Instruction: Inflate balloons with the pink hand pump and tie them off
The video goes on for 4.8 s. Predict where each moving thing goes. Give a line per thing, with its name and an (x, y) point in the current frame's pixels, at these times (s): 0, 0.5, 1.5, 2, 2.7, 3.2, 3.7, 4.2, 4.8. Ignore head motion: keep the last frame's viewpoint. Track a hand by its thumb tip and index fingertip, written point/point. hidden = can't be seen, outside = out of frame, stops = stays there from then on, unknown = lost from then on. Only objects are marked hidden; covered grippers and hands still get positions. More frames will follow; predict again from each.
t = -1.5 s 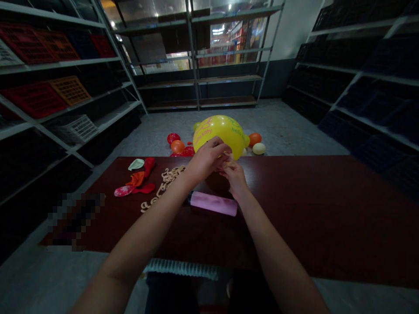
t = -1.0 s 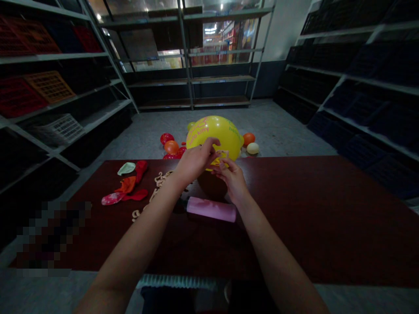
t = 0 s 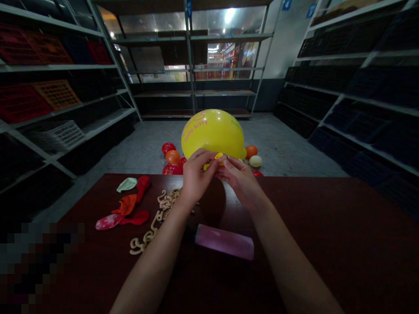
yellow printed balloon: (213, 137) (217, 153) (220, 139) (208, 136) (212, 130) (223, 143) (202, 153) (227, 151) (226, 141)
beige rubber tie: hidden hidden (214, 160) (220, 159) (228, 159) (232, 163) (233, 171) (234, 179) (224, 171)
left hand: (220, 158)/(221, 158) (223, 167)/(227, 163) (214, 149)/(214, 152) (216, 149)/(212, 157) (228, 155)/(223, 159) (228, 160)/(227, 164) (237, 181)/(245, 177) (228, 168)/(229, 161) (224, 163)/(223, 167)
right hand: (222, 158)/(217, 159) (228, 155)/(221, 161) (217, 162)/(216, 163) (207, 172)/(208, 164) (227, 162)/(223, 161) (237, 158)/(236, 163) (231, 163)/(234, 168) (227, 167)/(226, 172) (230, 162)/(229, 164)

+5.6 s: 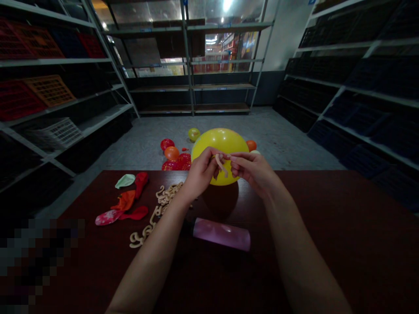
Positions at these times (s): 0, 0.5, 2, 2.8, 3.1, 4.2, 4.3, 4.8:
yellow printed balloon: (220, 153) (220, 146) (214, 137) (215, 143) (217, 143) (219, 140) (219, 141) (222, 143)
beige rubber tie: (221, 165) (220, 160) (224, 139) (217, 143) (219, 145) (220, 148) (220, 149) (223, 160)
left hand: (221, 155)/(223, 159) (222, 152)/(226, 155) (220, 156)/(223, 145) (222, 155)/(223, 150) (222, 155)/(222, 154) (223, 156)/(223, 156) (222, 155)/(223, 156) (227, 166)/(223, 162)
right hand: (229, 158)/(228, 159) (217, 162)/(217, 161) (223, 154)/(224, 157) (226, 154)/(225, 155) (225, 154)/(225, 155) (226, 156)/(226, 157) stops

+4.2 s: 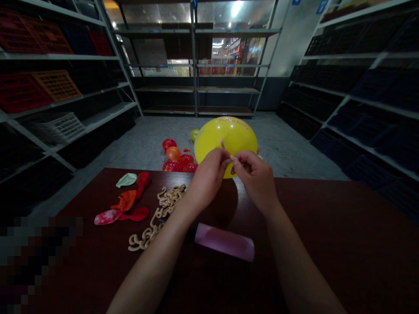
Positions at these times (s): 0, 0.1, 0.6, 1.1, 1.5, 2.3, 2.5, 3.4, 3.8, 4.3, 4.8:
yellow printed balloon: (227, 144) (227, 145) (230, 148) (227, 132) (232, 135) (240, 116) (245, 130) (224, 142) (225, 127) (206, 141) (195, 180)
pink hand pump: (223, 242) (223, 242) (223, 242) (223, 242) (223, 242) (223, 242) (223, 242) (223, 242) (223, 242) (223, 242) (200, 237)
beige rubber tie: (227, 153) (227, 154) (230, 165) (229, 160) (212, 160) (213, 155) (222, 158) (207, 162) (220, 154) hidden hidden
left hand: (229, 161)/(230, 160) (229, 160)/(229, 161) (234, 171)/(230, 167) (226, 156)/(226, 158) (207, 143)/(205, 149) (201, 142)/(203, 151) (226, 151)/(218, 153) (192, 141)/(195, 156) (209, 144)/(215, 151) (213, 158)/(215, 149) (138, 188)/(145, 184)
right hand: (233, 161)/(233, 162) (233, 161)/(233, 162) (234, 164)/(231, 164) (228, 162)/(228, 164) (219, 170)/(217, 175) (221, 165)/(221, 169) (224, 163)/(224, 165) (218, 171)/(216, 177) (228, 159)/(227, 167) (228, 167)/(225, 172) (201, 234)/(201, 214)

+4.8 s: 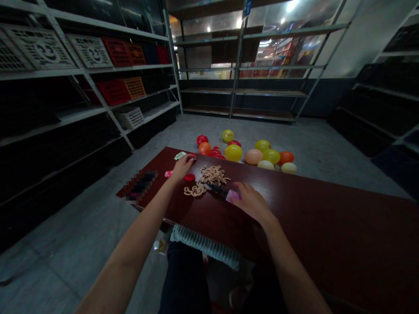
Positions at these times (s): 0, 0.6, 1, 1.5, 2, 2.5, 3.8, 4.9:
pink hand pump: (230, 196) (238, 218) (247, 222) (245, 228) (245, 228) (246, 229) (243, 230) (228, 206)
red balloon: (189, 178) (189, 178) (192, 168) (208, 167) (210, 167) (215, 172) (215, 177) (161, 159)
left hand: (192, 159)/(196, 158) (186, 179)/(185, 178) (192, 167)/(197, 169) (214, 167)/(213, 166) (218, 167)/(213, 167) (225, 173)/(221, 171) (218, 172)/(228, 176) (177, 155)/(178, 165)
right hand: (231, 197)/(231, 185) (232, 204)/(231, 203) (245, 202)/(235, 207) (242, 206)/(233, 214) (243, 207)/(234, 215) (244, 207)/(236, 216) (241, 209)/(234, 219) (233, 213)/(232, 199)

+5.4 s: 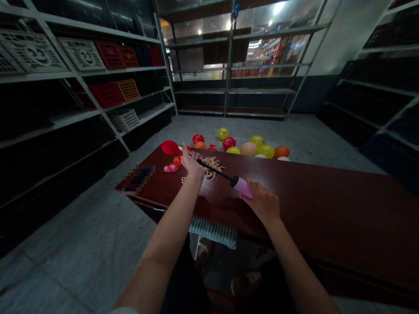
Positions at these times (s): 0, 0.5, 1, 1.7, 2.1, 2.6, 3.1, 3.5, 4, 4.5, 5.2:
pink hand pump: (242, 187) (240, 184) (223, 184) (227, 183) (232, 184) (238, 183) (230, 185) (229, 185) (240, 182) (233, 181) (239, 181)
red balloon: (170, 148) (197, 152) (180, 154) (181, 152) (159, 142) (194, 153) (179, 160) (153, 143) (195, 140) (183, 150) (197, 141)
left hand: (181, 142)/(189, 155) (211, 149)/(217, 160) (190, 150)/(196, 161) (190, 148)/(197, 159) (169, 135)/(179, 147) (206, 150)/(214, 161) (193, 154)/(200, 164) (171, 138)/(176, 148) (212, 139)/(222, 145) (199, 146)/(208, 153) (212, 139)/(220, 149)
right hand: (245, 194)/(246, 181) (243, 192)/(245, 178) (226, 192)/(227, 178) (231, 190)/(231, 177) (237, 190)/(236, 178) (240, 189)/(243, 177) (234, 191)/(233, 178) (234, 189)/(233, 178) (242, 186)/(245, 176) (238, 188)/(238, 176) (243, 186)/(243, 175)

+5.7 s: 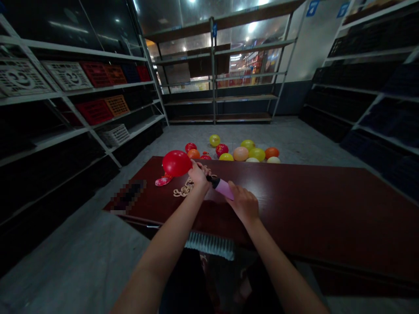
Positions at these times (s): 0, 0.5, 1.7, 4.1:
red balloon: (177, 163) (132, 150) (153, 150) (178, 161)
left hand: (192, 159)/(200, 166) (154, 145)/(162, 153) (175, 147)/(178, 156) (197, 159)/(202, 165)

